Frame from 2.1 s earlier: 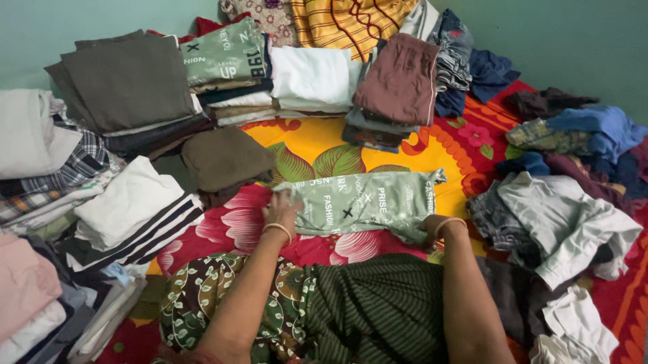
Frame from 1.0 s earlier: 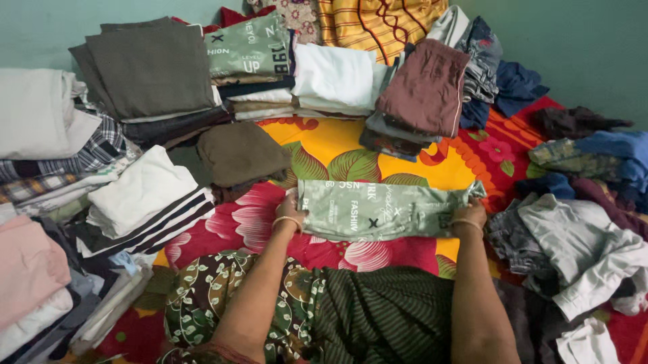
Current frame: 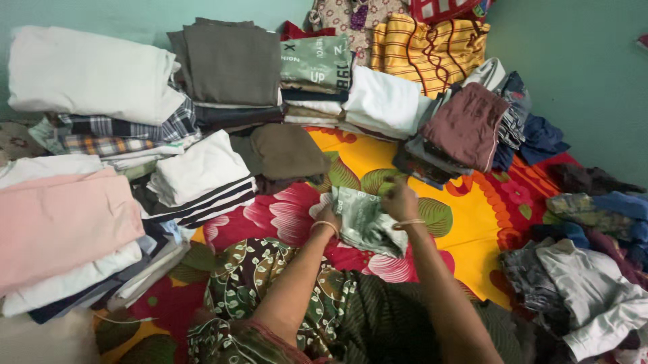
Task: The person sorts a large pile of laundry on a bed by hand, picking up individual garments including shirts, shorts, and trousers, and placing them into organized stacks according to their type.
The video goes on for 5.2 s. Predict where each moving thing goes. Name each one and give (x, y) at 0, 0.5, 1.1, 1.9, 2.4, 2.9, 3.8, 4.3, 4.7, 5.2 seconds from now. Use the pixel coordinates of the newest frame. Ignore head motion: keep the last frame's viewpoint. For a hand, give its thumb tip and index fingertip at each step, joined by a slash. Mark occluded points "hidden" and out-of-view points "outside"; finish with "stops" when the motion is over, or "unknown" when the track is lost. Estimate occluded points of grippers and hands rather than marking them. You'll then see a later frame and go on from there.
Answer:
green printed garment: (367, 220) (370, 212) (370, 211) (340, 181) (333, 168) (386, 104) (314, 50) stops
light grey Detroit T-shirt: (592, 295) (592, 295) (592, 295) (592, 295) (592, 295) (592, 295) (592, 295) (606, 275) (618, 243) (515, 142)
white sleeveless vest: hidden hidden hidden hidden hidden hidden hidden hidden outside (520, 235)
left hand: (339, 212)/(335, 205) (346, 220)/(347, 215) (351, 209)/(345, 196) (308, 175)/(312, 167) (281, 172)/(290, 170) (302, 167)/(306, 166) (321, 184)/(326, 184) (342, 214)/(334, 198) (346, 220)/(341, 205) (445, 196)/(416, 143)
right hand: (388, 195)/(393, 181) (376, 217)/(381, 207) (392, 211)/(390, 214) (352, 174)/(345, 172) (345, 157)/(341, 153) (386, 89)/(391, 86) (372, 108)/(382, 91) (550, 270)/(610, 274) (641, 235)/outside (581, 131)/(581, 117)

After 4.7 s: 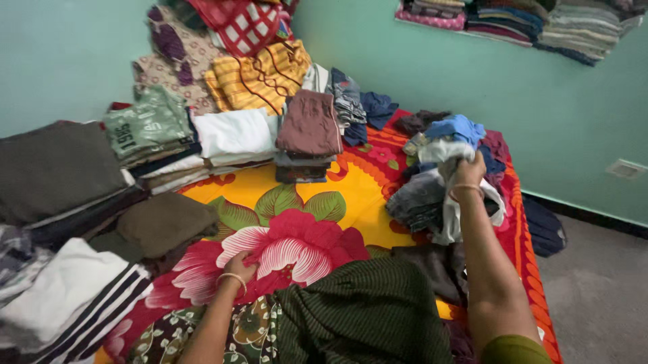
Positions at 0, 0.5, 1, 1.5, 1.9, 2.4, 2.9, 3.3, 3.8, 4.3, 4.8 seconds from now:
light grey Detroit T-shirt: (451, 172) (324, 139) (312, 213) (309, 215) (316, 228) (321, 230) (302, 187) (265, 140) (275, 267) (269, 236) (255, 233)
white sleeveless vest: (490, 207) (372, 209) (237, 210) stops
left hand: (261, 260)/(252, 248) (318, 200)/(272, 169) (261, 258)/(249, 238) (276, 258)/(273, 253) (281, 285)/(286, 282) (282, 274)/(291, 266) (292, 170)/(293, 164) (210, 116)/(210, 108) (242, 298)/(251, 287) (247, 238)/(257, 246) (251, 246)/(248, 246)
right hand: (465, 157)/(465, 147) (371, 110)/(365, 99) (352, 205)/(353, 208) (351, 213)/(368, 195) (354, 202)/(375, 191) (366, 196)/(362, 204) (312, 206)/(317, 179) (313, 120)/(312, 109) (337, 275)/(323, 272) (275, 213)/(275, 205) (260, 260)/(257, 237)

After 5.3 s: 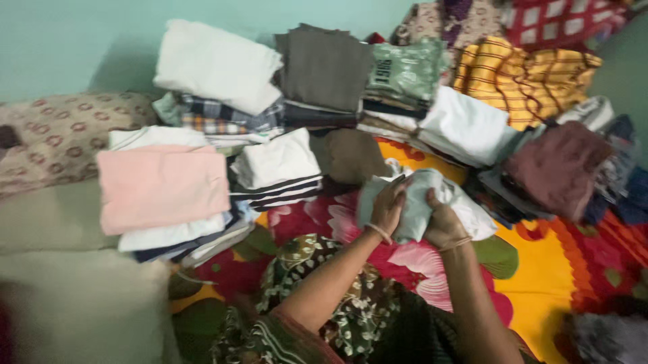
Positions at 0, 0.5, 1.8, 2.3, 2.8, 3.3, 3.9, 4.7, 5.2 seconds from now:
light grey Detroit T-shirt: (410, 205) (376, 156) (148, 182) stops
white sleeveless vest: (468, 214) (468, 214) (468, 214) (445, 198) (455, 232) (459, 228) (499, 210) (522, 216) (505, 223)
left hand: (406, 195)/(411, 180) (348, 169)/(361, 162) (359, 192)/(370, 195) (382, 202)/(384, 206) (428, 212)/(419, 200) (418, 187)/(419, 181) (454, 157)/(465, 146) (465, 155)/(474, 152) (499, 193)/(504, 183)
right hand: (428, 190)/(409, 188) (400, 137)/(373, 133) (235, 177)/(230, 149) (421, 211)/(416, 201) (466, 260)/(471, 257) (489, 242)/(489, 242) (531, 222)/(542, 201) (572, 247)/(583, 236) (514, 212)/(512, 192)

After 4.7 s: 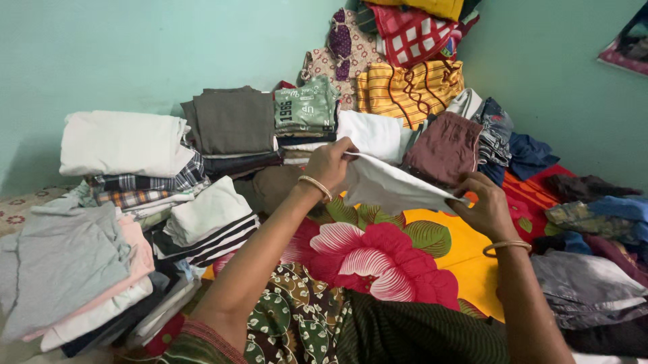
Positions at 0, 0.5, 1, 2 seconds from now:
white sleeveless vest: (395, 187) (390, 196) (387, 228) (332, 157)
left hand: (348, 154)/(352, 150) (385, 176)/(386, 167) (372, 246)/(386, 214) (251, 206)/(246, 199)
right hand: (450, 200)/(454, 189) (405, 187)/(402, 173) (400, 255)/(409, 243) (326, 174)/(337, 162)

